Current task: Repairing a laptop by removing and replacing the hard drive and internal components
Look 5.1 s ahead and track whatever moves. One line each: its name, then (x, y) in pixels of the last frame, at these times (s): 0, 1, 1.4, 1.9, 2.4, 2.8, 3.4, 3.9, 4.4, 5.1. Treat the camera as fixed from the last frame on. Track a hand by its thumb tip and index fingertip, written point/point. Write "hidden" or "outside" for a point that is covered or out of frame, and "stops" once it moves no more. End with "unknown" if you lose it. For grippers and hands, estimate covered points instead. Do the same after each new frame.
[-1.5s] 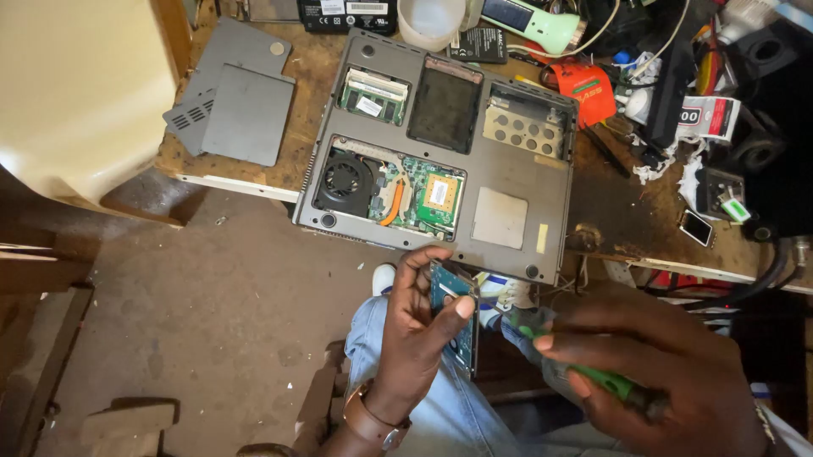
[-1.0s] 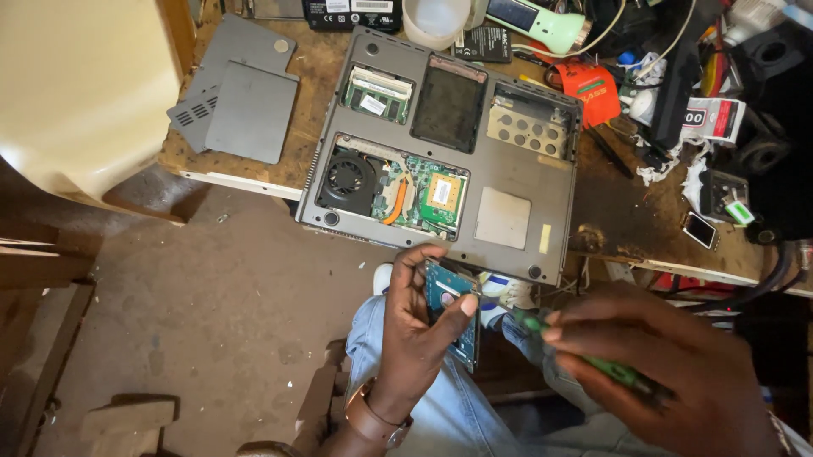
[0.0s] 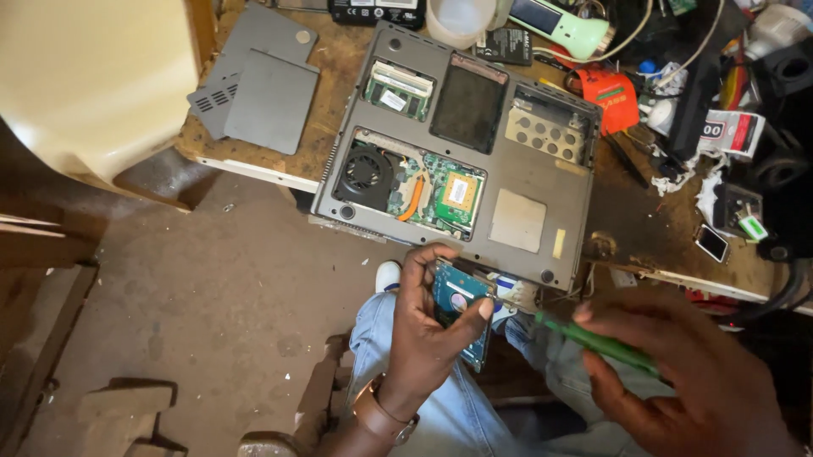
2.5-inch laptop hard drive: (462, 311) (455, 306) (459, 307) (455, 301) (457, 293) (452, 290) (453, 290) (453, 291) (455, 290) (454, 304)
green-handled screwdriver: (584, 338) (581, 321) (586, 324) (579, 316) (581, 319) (565, 318) (570, 312) (566, 312) (585, 305) (629, 311)
left hand: (489, 301)/(456, 257) (482, 294)/(446, 253) (487, 297)/(450, 254) (480, 290)/(445, 251) (495, 304)/(444, 237) (486, 303)/(446, 246) (483, 306)/(447, 249) (481, 309)/(448, 251) (486, 306)/(446, 247) (484, 300)/(454, 242)
right hand: (587, 357)/(584, 316) (583, 333)/(590, 310) (576, 343)/(591, 288) (583, 328)/(589, 296) (581, 332)/(590, 308) (565, 334)/(570, 314) (556, 324)/(563, 309) (553, 324)/(568, 320) (567, 301)/(580, 297) (627, 324)/(638, 308)

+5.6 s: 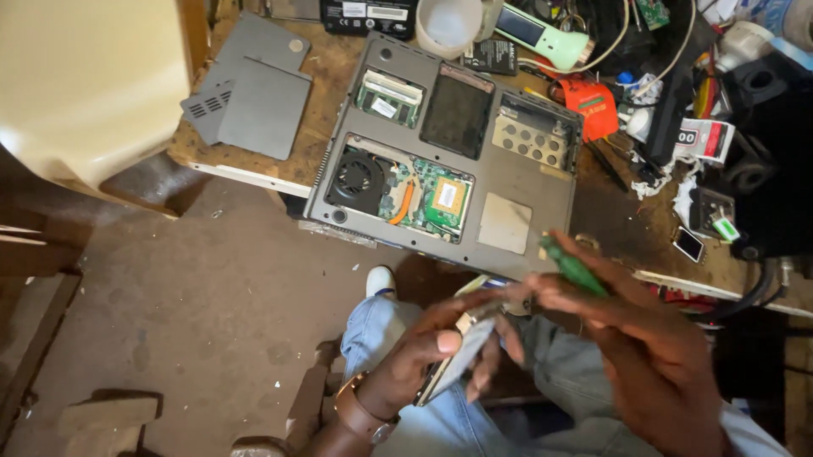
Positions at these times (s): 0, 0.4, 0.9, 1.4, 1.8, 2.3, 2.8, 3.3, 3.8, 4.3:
2.5-inch laptop hard drive: (457, 358) (475, 389) (478, 394) (471, 388) (491, 349) (481, 348) (476, 354) (467, 352) (474, 323) (474, 329)
green-handled screwdriver: (569, 264) (505, 307) (500, 315) (601, 239) (711, 232) (749, 224) (619, 187) (658, 217) (587, 298) (588, 305)
left hand: (458, 339)/(526, 290) (477, 369)/(550, 363) (481, 376)/(535, 378) (445, 357)/(567, 337) (465, 309)/(513, 293) (478, 349)/(519, 258) (468, 365)/(507, 252) (473, 332)/(501, 315) (472, 322)/(474, 283) (466, 332)/(478, 287)
right hand: (592, 317)/(547, 290) (534, 362)/(500, 356) (525, 355)/(508, 369) (625, 298)/(579, 274) (631, 276)/(621, 239) (663, 238)/(650, 198) (591, 226)/(592, 188) (642, 225)/(629, 206) (517, 295)/(503, 291) (521, 300)/(511, 307)

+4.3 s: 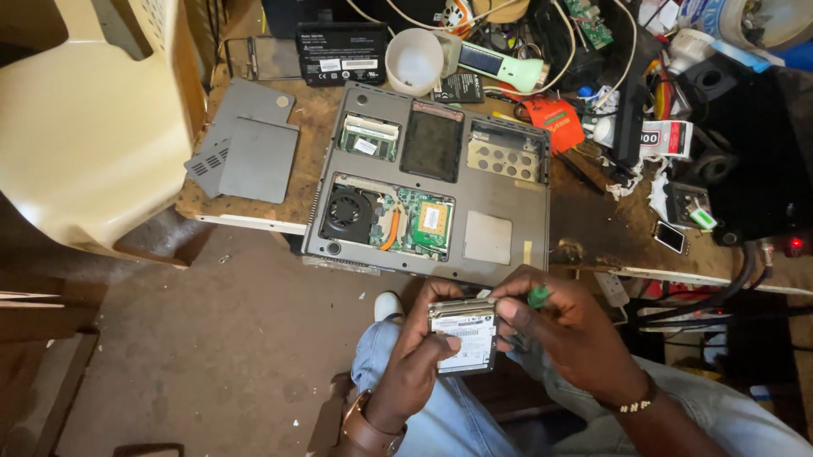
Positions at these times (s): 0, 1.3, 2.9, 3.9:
2.5-inch laptop hard drive: (462, 336) (463, 342) (374, 202) (382, 226)
green-handled screwdriver: (537, 297) (535, 286) hidden (608, 169)
left hand: (456, 339)/(464, 297) (462, 319)/(466, 309) (340, 193)/(367, 153) (353, 213)/(352, 152)
right hand: (501, 304)/(494, 312) (499, 302)/(499, 317) (649, 233)/(603, 269) (388, 194)/(380, 179)

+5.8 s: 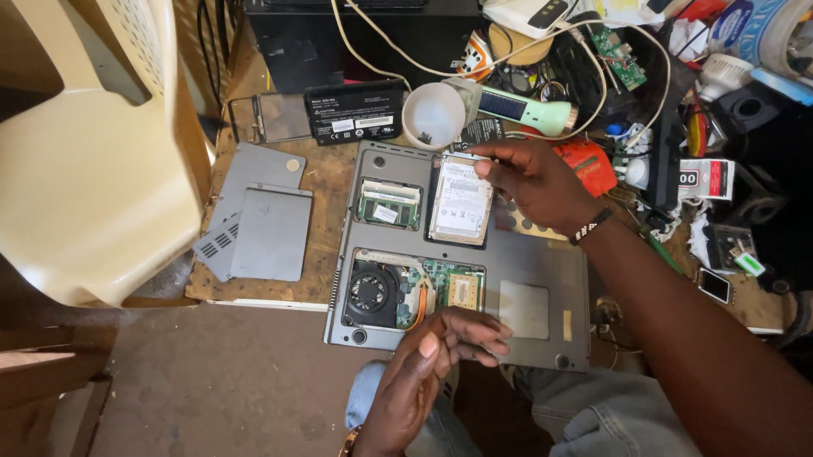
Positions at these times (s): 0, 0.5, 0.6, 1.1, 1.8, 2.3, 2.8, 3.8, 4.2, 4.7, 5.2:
2.5-inch laptop hard drive: (461, 199) (459, 201) (459, 202) (460, 203) (457, 204) (457, 204) (453, 206) (467, 230) stops
gray laptop with open underside: (460, 256) (460, 256) (460, 256) (460, 256) (460, 256) (460, 256) (460, 256) (461, 260) (462, 265) (466, 286) (446, 314)
left hand: (430, 331)/(493, 336) (428, 332)/(492, 335) (429, 333)/(493, 335) (432, 330)/(493, 336) (432, 336)/(493, 338) (437, 331)/(494, 336) (438, 333)/(490, 335) (453, 334)/(436, 332) (455, 353)/(453, 340) (509, 372)/(474, 359) (457, 412)/(431, 356)
right hand: (478, 167)/(464, 155) (476, 169)/(461, 157) (476, 169)/(461, 157) (470, 178)/(464, 155) (468, 207)/(470, 165) (465, 220)/(462, 167) (464, 222)/(460, 175) (490, 161)/(493, 175) (492, 159)/(518, 183) (506, 183)/(537, 204) (588, 183)/(583, 200)

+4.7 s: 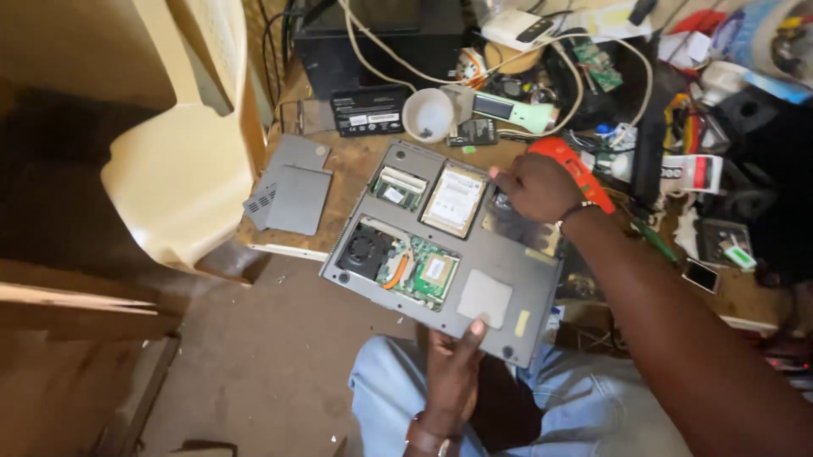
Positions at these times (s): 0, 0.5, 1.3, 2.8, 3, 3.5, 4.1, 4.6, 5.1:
gray laptop with open underside: (450, 251) (428, 269) (401, 275) (467, 257) (466, 242) (468, 226) (470, 227) (466, 228) (465, 233)
left hand: (477, 321)/(452, 313) (426, 343)/(416, 306) (376, 348)/(364, 304) (348, 230)/(349, 228) (356, 198)/(352, 213) (365, 157)/(353, 171) (372, 138)/(339, 135) (364, 135)/(332, 132) (342, 143)/(330, 148)
right hand: (491, 169)/(522, 191) (564, 170)/(566, 189) (618, 158)/(612, 125) (572, 241)/(594, 260) (575, 242)/(593, 263) stops

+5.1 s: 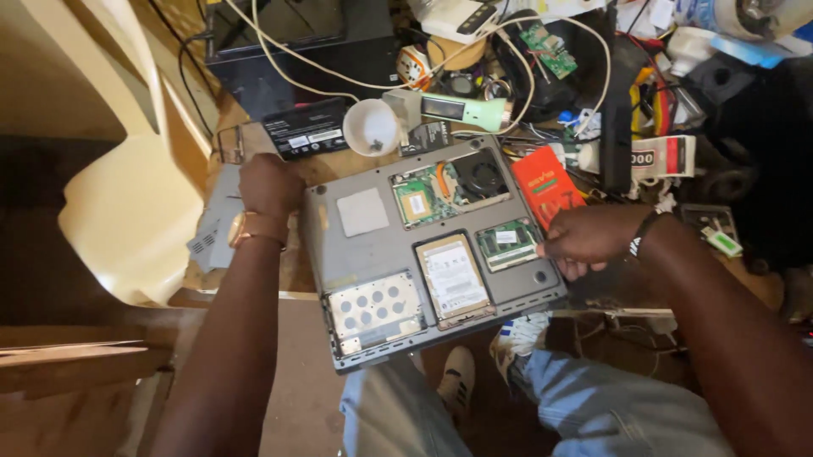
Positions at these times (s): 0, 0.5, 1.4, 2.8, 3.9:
gray laptop with open underside: (432, 251) (432, 250) (432, 250) (412, 250) (412, 250)
left hand: (293, 166)/(281, 172) (315, 172)/(310, 168) (307, 171)/(288, 152) (432, 340)/(442, 278) (429, 340)/(450, 323)
right hand: (542, 256)/(565, 276) (538, 250)/(569, 275) (548, 254)/(565, 271) (488, 303)/(455, 265) (478, 313)/(448, 268)

